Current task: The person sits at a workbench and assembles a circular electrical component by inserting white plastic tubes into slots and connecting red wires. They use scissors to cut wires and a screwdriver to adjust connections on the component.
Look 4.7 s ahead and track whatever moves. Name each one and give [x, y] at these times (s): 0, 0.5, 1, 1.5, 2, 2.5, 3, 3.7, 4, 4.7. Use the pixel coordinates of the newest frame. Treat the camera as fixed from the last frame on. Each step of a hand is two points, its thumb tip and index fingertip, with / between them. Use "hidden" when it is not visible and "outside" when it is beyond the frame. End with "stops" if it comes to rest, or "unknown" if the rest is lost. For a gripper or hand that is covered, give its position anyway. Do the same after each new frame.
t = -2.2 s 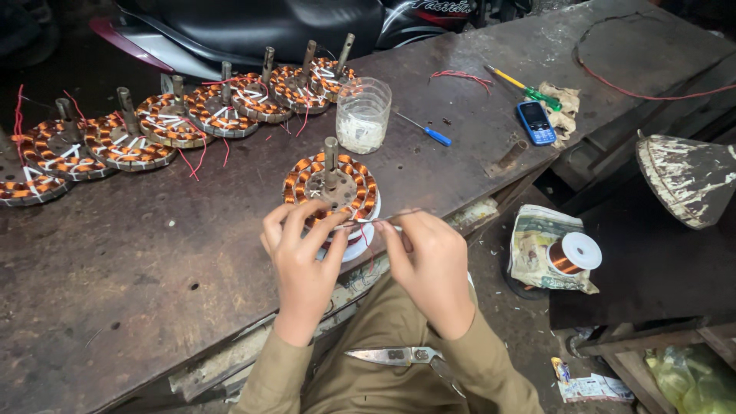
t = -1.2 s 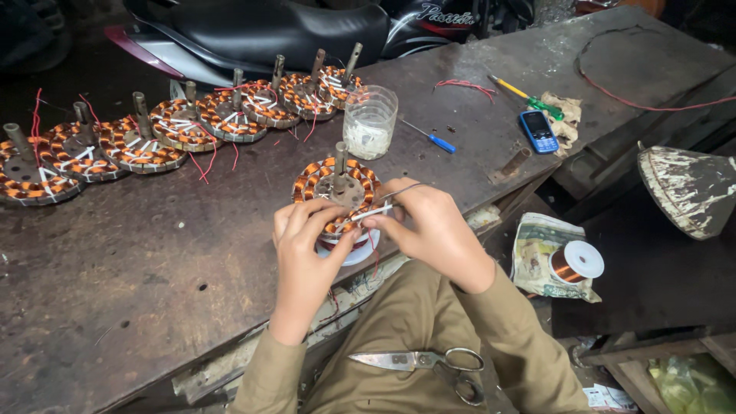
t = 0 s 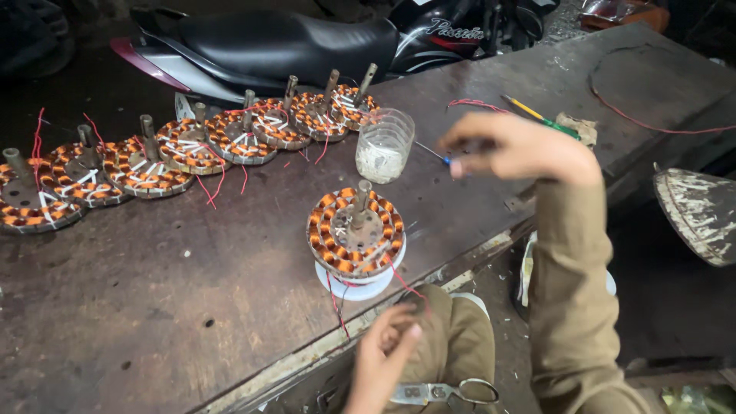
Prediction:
white plastic sleeve tube: hidden hidden hidden [509, 340] [487, 363] [487, 364] [474, 356] [420, 318] [404, 292] [408, 295]
red lead wire: [404, 283] [404, 283] [394, 282] [400, 332] [442, 348] [440, 351] [450, 350] [434, 318] [457, 317] [446, 327]
left hand: [418, 334]/[410, 307] [412, 325]/[403, 308] [410, 319]/[403, 305] [429, 353]/[433, 345] [434, 348]/[435, 340] [432, 348]/[434, 340] [406, 335]/[423, 320] [409, 311]/[419, 309] [400, 287]/[405, 293] [402, 277]/[401, 281]
right hand: [454, 171]/[444, 147] [389, 158]/[387, 154] [394, 137]/[381, 134] [512, 347]/[517, 330] [493, 368]/[501, 365] [491, 369]/[501, 367] [479, 363]/[485, 361] [457, 346]/[478, 373] [467, 352]/[494, 327] [421, 318]/[422, 310]

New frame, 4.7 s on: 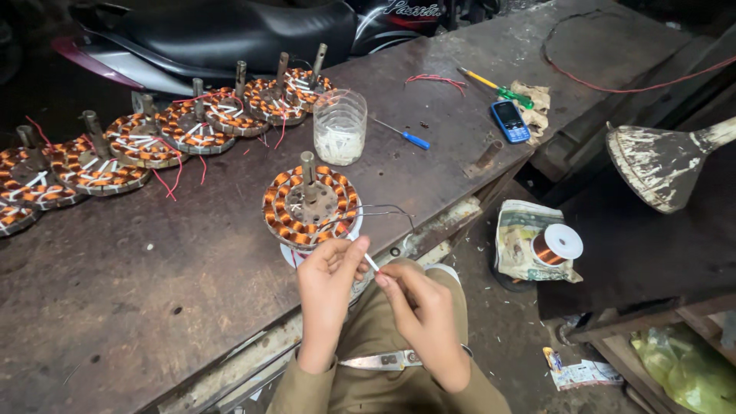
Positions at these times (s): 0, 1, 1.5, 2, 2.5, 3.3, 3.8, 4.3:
white plastic sleeve tube: [325, 225] [328, 209] [332, 214] [316, 209] stops
white plastic sleeve tube: [369, 261] [371, 240] [370, 211] [362, 213] [357, 211] [355, 216] stops
red lead wire: [383, 273] [395, 249] [390, 206] [387, 201] [385, 196] [383, 204] stops
left hand: [363, 245]/[363, 249] [345, 235]/[336, 215] [342, 228]/[340, 218] [343, 236]/[337, 218] [334, 228]/[337, 217] stops
right hand: [381, 281]/[383, 274] [375, 246]/[377, 239] [378, 213]/[378, 205] [357, 212]/[384, 213] [363, 212]/[371, 197] [362, 218]/[368, 203] stops

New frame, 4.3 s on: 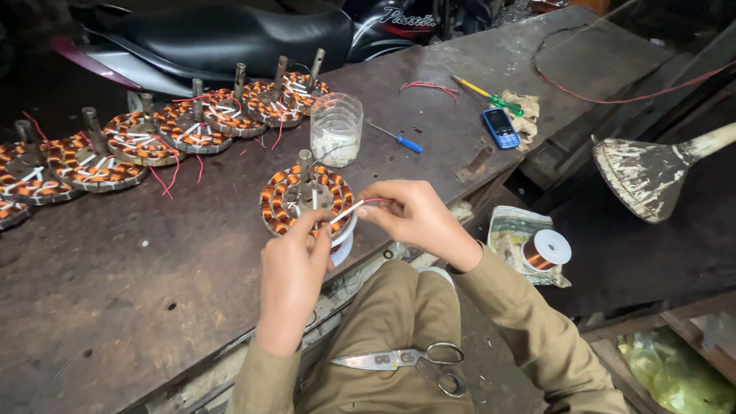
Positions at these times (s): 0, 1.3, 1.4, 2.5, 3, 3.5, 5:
white plastic sleeve tube: [346, 212] [323, 240] [323, 240] [323, 240] [323, 240] [323, 240] [317, 227]
red lead wire: [375, 200] [349, 256] [341, 267] [331, 258] [323, 252] [340, 257] [339, 188]
left hand: [328, 228]/[331, 216] [317, 252]/[304, 224] [306, 257]/[300, 226] [308, 226]/[318, 212] [310, 221]/[309, 222] [309, 214]/[303, 217] [320, 238]/[308, 238]
right hand: [359, 213]/[363, 201] [375, 260]/[357, 241] [369, 268]/[351, 250] [356, 265]/[340, 238] [345, 267]/[330, 245] [370, 252]/[346, 228] [343, 164]/[332, 175]

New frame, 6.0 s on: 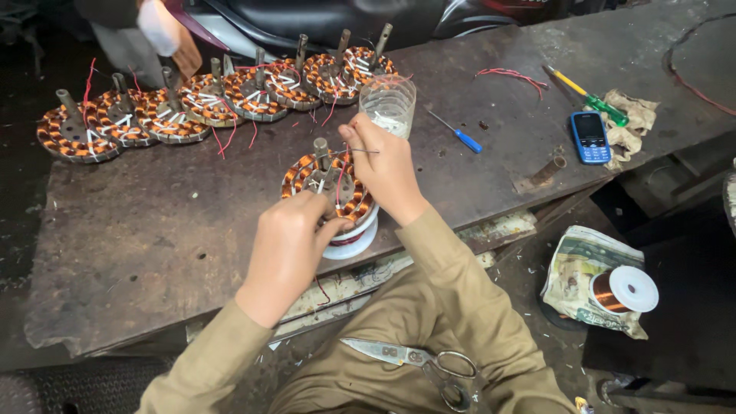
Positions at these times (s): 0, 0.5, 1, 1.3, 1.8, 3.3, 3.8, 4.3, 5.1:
white plastic sleeve tube: [338, 210] hidden hidden hidden [339, 194] stops
red lead wire: [344, 168] [347, 155] [351, 149] [351, 149] [351, 149] [346, 208] [321, 120] stops
left hand: [345, 225]/[326, 219] [326, 203]/[339, 200] [330, 202]/[326, 197] [318, 205]/[317, 197] [314, 209]/[318, 189] [333, 220]/[328, 196] [331, 223]/[327, 209] [323, 238]/[321, 212] [322, 233]/[324, 208]
right hand: [344, 127]/[355, 133] [349, 127]/[356, 132] [344, 181]/[352, 145] [344, 198]/[353, 144] [347, 191]/[353, 127] [384, 200]/[391, 191] [344, 174]/[349, 163] [377, 257]/[370, 239] [357, 249]/[373, 225]

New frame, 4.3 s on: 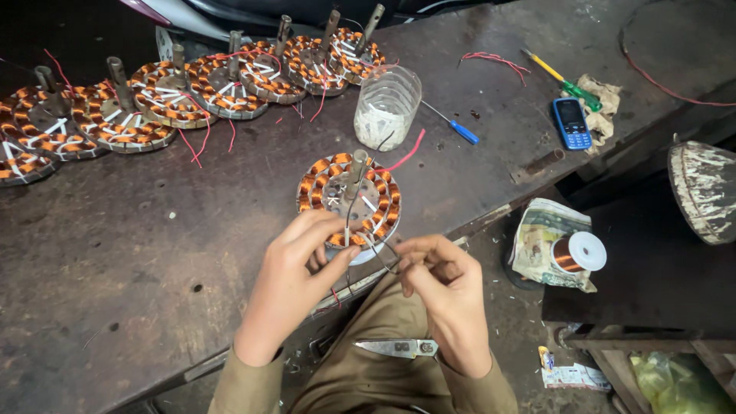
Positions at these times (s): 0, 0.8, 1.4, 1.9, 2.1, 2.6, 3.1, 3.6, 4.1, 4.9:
left hand: [354, 254]/[348, 226] [354, 250]/[352, 222] [353, 253]/[349, 230] [327, 254]/[341, 223] [323, 236]/[339, 216] [339, 224]/[358, 212] [339, 227]/[359, 213] [340, 225]/[360, 210] [350, 220]/[352, 212] [339, 196]/[334, 177]
right hand: [409, 267]/[399, 248] [394, 264]/[415, 238] [395, 274]/[393, 260] [391, 277]/[387, 263] [387, 273]/[381, 259] [374, 282]/[365, 262] [379, 294]/[366, 266] [376, 287]/[363, 262] [372, 260]/[365, 245] [357, 198]/[371, 190]

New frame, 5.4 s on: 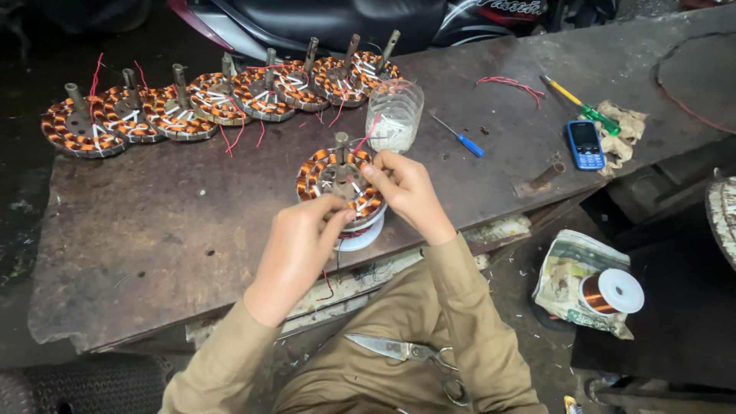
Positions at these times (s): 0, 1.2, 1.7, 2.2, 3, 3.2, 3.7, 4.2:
left hand: [348, 215]/[345, 211] [350, 213]/[345, 206] [328, 225]/[334, 220] [351, 227]/[353, 221] [333, 233]/[346, 215] [332, 232]/[340, 220] [346, 216]/[336, 213] [344, 219]/[335, 211]
right hand: [366, 168]/[378, 181] [366, 159]/[371, 173] [365, 163]/[371, 176] [361, 165]/[368, 176] [363, 165]/[369, 176] [362, 166]/[369, 177] [376, 144]/[377, 159] [364, 132]/[369, 141]

